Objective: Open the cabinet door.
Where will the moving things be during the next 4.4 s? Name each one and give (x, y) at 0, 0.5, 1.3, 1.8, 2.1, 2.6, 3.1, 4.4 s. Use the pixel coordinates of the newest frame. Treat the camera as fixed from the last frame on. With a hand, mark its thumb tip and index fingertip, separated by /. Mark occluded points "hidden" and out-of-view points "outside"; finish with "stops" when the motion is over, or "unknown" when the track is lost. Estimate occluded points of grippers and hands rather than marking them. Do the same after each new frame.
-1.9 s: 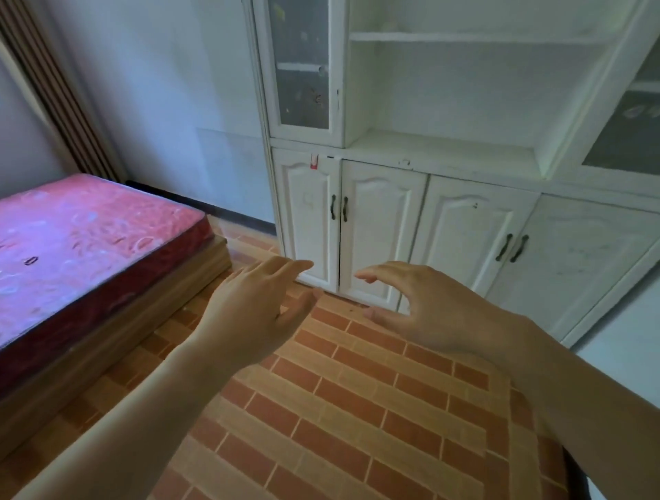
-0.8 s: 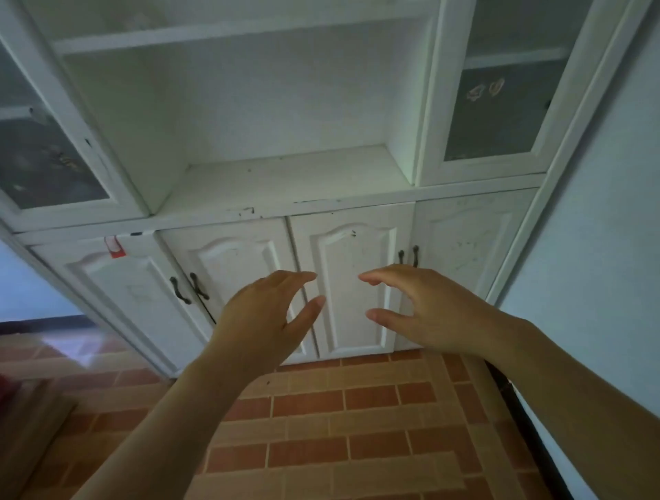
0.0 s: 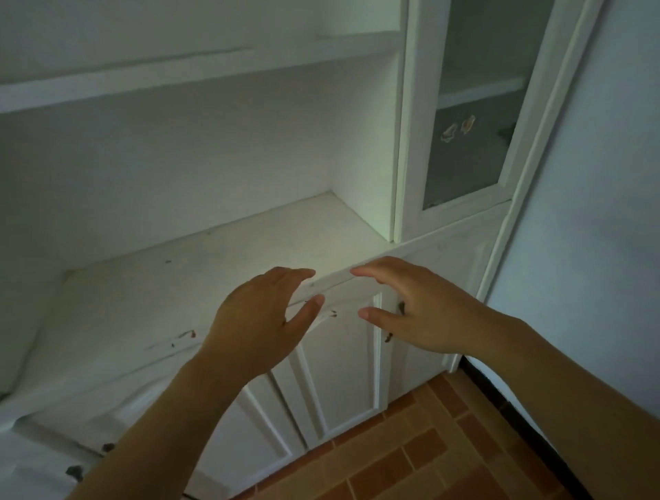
white-framed glass cabinet door with cartoon stickers: (483, 103) (483, 103) (483, 103) (483, 103) (483, 103) (483, 103) (483, 103) outside
left hand: (322, 298)/(317, 267) (359, 220)/(356, 200) (428, 74)/(414, 58) outside outside outside outside outside
right hand: (358, 308)/(348, 264) (392, 220)/(390, 191) (448, 80)/(440, 48) outside outside outside outside outside

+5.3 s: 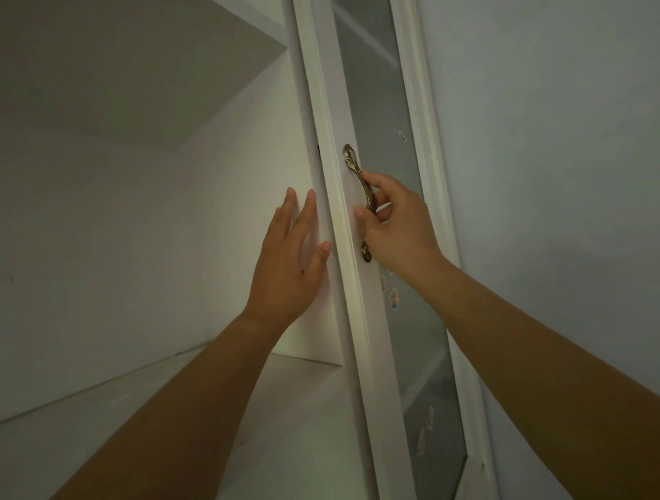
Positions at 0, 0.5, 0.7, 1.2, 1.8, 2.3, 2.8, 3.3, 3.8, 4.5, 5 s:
white-framed glass cabinet door with cartoon stickers: (392, 165) (395, 162) (393, 163) (392, 161) (390, 159) (402, 150) (408, 149) (413, 143) (442, 146) (491, 126) (523, 112)
left hand: (331, 237)/(310, 187) (335, 240)/(311, 190) (336, 239)/(309, 189) (335, 243)/(311, 186) (336, 246)/(313, 185) (338, 245)/(316, 189) (342, 246)/(314, 186) (365, 221)/(339, 158) (436, 207)/(404, 153) (569, 122)/(543, 69) outside/(631, 58)
right hand: (359, 204)/(358, 168) (364, 202)/(368, 165) (363, 201)/(367, 164) (361, 204)/(368, 163) (361, 204)/(366, 163) (389, 199)/(391, 156) (394, 198)/(400, 151) (414, 193)/(418, 149) (474, 182)/(477, 139) (561, 170)/(555, 133) outside

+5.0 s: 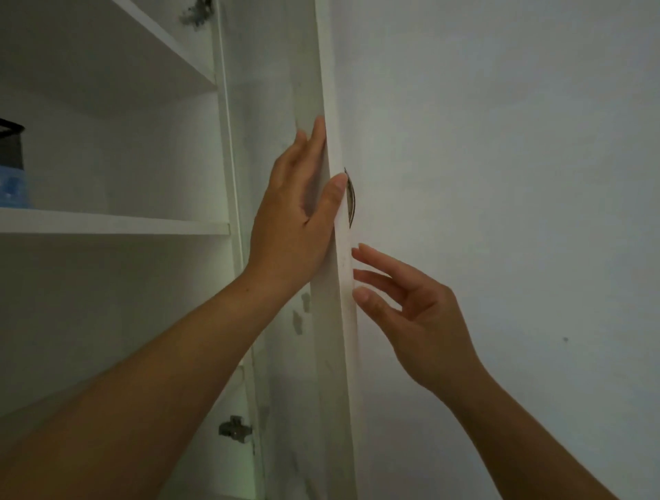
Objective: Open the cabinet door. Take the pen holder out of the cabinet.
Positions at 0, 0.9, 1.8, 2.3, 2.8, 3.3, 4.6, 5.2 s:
white-framed glass cabinet door with cartoon stickers: (278, 144) (322, 193) (325, 209) stops
black mesh pen holder with blue label and pens: (11, 167) (11, 167) (11, 167) (11, 167) (11, 167) (11, 167) outside (51, 170)
left hand: (346, 166)/(317, 111) (432, 213)/(410, 166) (432, 238)/(417, 199) (416, 252)/(404, 215) (280, 259)/(269, 215) (102, 236)/(110, 194) (7, 168)/outside (12, 176)/outside
right hand: (356, 294)/(353, 246) (418, 296)/(431, 251) (419, 297)/(428, 259) (425, 277)/(431, 247) (293, 269)/(298, 235) (140, 252)/(144, 213) outside (43, 145)/(35, 117)

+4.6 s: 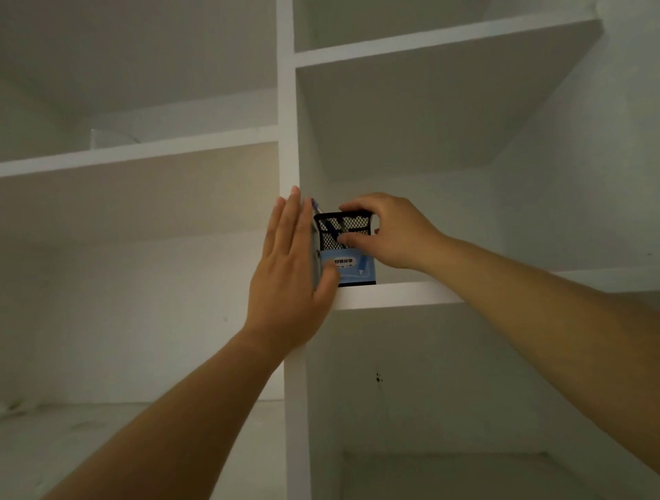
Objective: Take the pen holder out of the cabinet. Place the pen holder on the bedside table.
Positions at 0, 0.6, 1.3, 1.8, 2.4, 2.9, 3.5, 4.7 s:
black mesh pen holder with blue label and pens: (346, 250) (383, 242) (388, 236) (384, 222) (146, 496) hidden hidden hidden
left hand: (333, 254)/(306, 193) (337, 260)/(327, 206) (334, 262)/(328, 210) (320, 249)/(305, 187) outside/(47, 422) unknown
right hand: (340, 236)/(339, 205) (372, 222)/(370, 199) (379, 215)/(378, 191) (376, 197)/(373, 169) (141, 441)/(146, 375) unknown

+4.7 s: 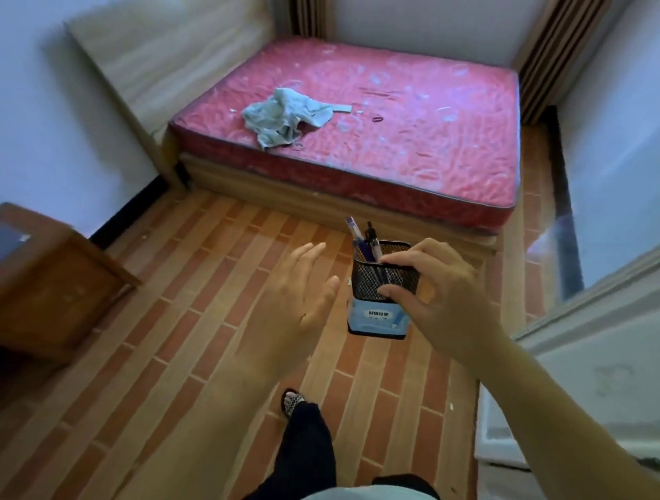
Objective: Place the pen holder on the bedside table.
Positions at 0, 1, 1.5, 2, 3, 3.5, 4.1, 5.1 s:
black mesh pen holder with blue label and pens: (379, 293) (193, 86) (127, 64) (5, 60) outside outside outside outside
left hand: (338, 278)/(329, 240) (164, 76)/(158, 70) (95, 59)/(82, 56) outside outside outside outside outside
right hand: (384, 287)/(388, 258) (194, 81)/(189, 67) (129, 62)/(121, 50) (9, 59)/outside outside outside outside outside

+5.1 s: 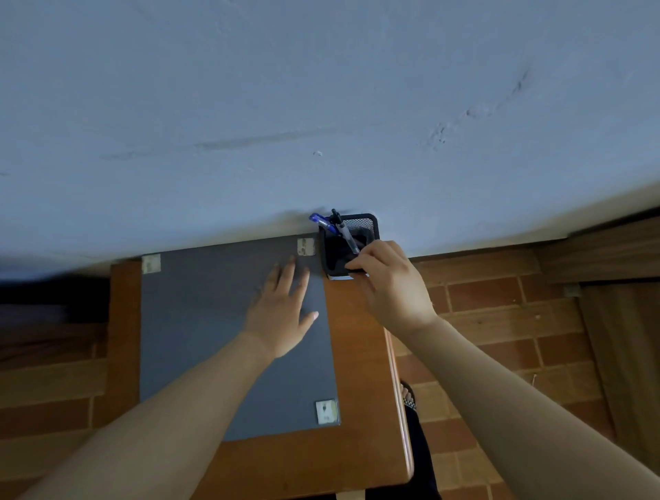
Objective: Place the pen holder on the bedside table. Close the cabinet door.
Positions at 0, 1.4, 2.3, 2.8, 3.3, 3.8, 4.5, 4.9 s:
left hand: (317, 307)/(304, 265) (341, 268)/(316, 222) (335, 287)/(315, 221) unknown
right hand: (357, 269)/(350, 267) (356, 273)/(375, 228) (384, 279)/(399, 227) unknown

